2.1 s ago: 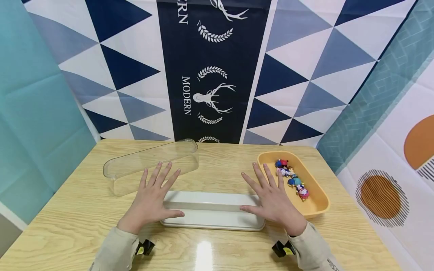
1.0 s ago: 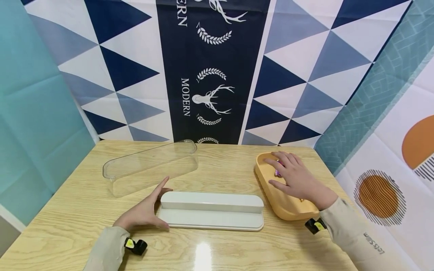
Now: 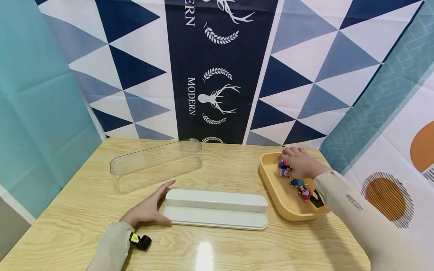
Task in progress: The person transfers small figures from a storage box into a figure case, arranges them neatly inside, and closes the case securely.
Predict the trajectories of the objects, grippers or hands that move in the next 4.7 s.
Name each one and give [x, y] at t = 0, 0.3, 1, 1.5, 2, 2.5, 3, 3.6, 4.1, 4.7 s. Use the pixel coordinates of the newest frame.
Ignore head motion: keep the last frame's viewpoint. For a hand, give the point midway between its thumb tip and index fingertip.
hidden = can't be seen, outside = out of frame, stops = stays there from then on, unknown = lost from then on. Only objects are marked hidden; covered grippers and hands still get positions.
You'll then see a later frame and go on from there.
purple-hatted figure: [284, 172] [284, 172] [285, 172] [284, 170] [285, 164] [285, 160] [280, 157] [269, 160] [256, 168] [236, 180]
right hand: [289, 167] [289, 169] [289, 175] [288, 173] [290, 167] [291, 161] [286, 158] [275, 159] [262, 167] [242, 181]

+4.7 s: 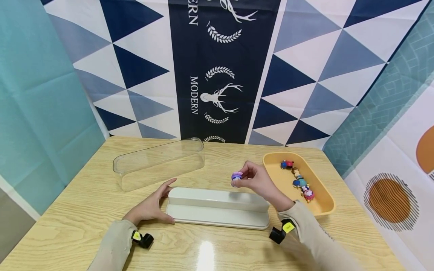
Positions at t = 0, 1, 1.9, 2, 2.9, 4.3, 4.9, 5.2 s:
purple-hatted figure: [237, 178] [208, 201] [188, 210] stops
right hand: [244, 180] [214, 205] [192, 214] [191, 214] [193, 215] [203, 209] [220, 206] [226, 200]

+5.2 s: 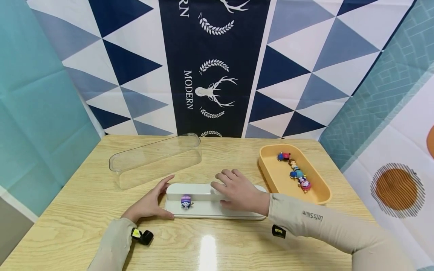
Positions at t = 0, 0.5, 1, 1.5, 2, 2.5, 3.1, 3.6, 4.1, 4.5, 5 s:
black, red and blue cat figure: [283, 157] [283, 157] [283, 157] [283, 157] [283, 157] [283, 157] [283, 157] [281, 159] [282, 154] [283, 149] [285, 144]
right hand: [223, 193] [234, 178] [249, 166] [266, 157] [281, 151] [285, 153] [288, 155] [289, 157] [290, 154] [288, 150] [292, 145]

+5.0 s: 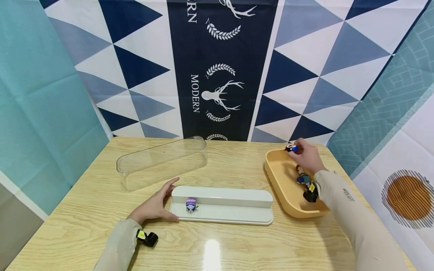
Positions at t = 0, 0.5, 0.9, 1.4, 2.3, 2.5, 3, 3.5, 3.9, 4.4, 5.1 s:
black, red and blue cat figure: [292, 148] [289, 147] [287, 147] [285, 146] [269, 151] [266, 152] [258, 160] [252, 167] [246, 173] [240, 177] [231, 184]
right hand: [299, 150] [298, 150] [295, 152] [294, 150] [280, 153] [274, 151] [264, 159] [258, 169] [251, 175] [248, 175] [239, 183]

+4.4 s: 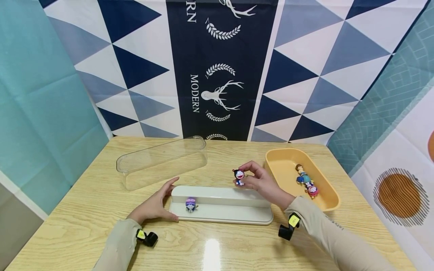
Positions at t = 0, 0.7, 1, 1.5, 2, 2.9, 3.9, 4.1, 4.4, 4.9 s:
black, red and blue cat figure: [239, 178] [231, 185] [227, 189] [221, 195] [214, 201] [209, 208] stops
right hand: [247, 175] [239, 184] [235, 187] [229, 195] [223, 202] [217, 213] [216, 209] [216, 208] [215, 207] [225, 204]

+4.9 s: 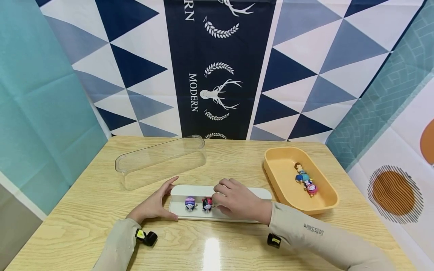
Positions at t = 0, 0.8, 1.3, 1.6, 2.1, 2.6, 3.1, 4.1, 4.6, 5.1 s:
right hand: [224, 202] [245, 186] [262, 169] [269, 163] [281, 157] [289, 159] [295, 163] stops

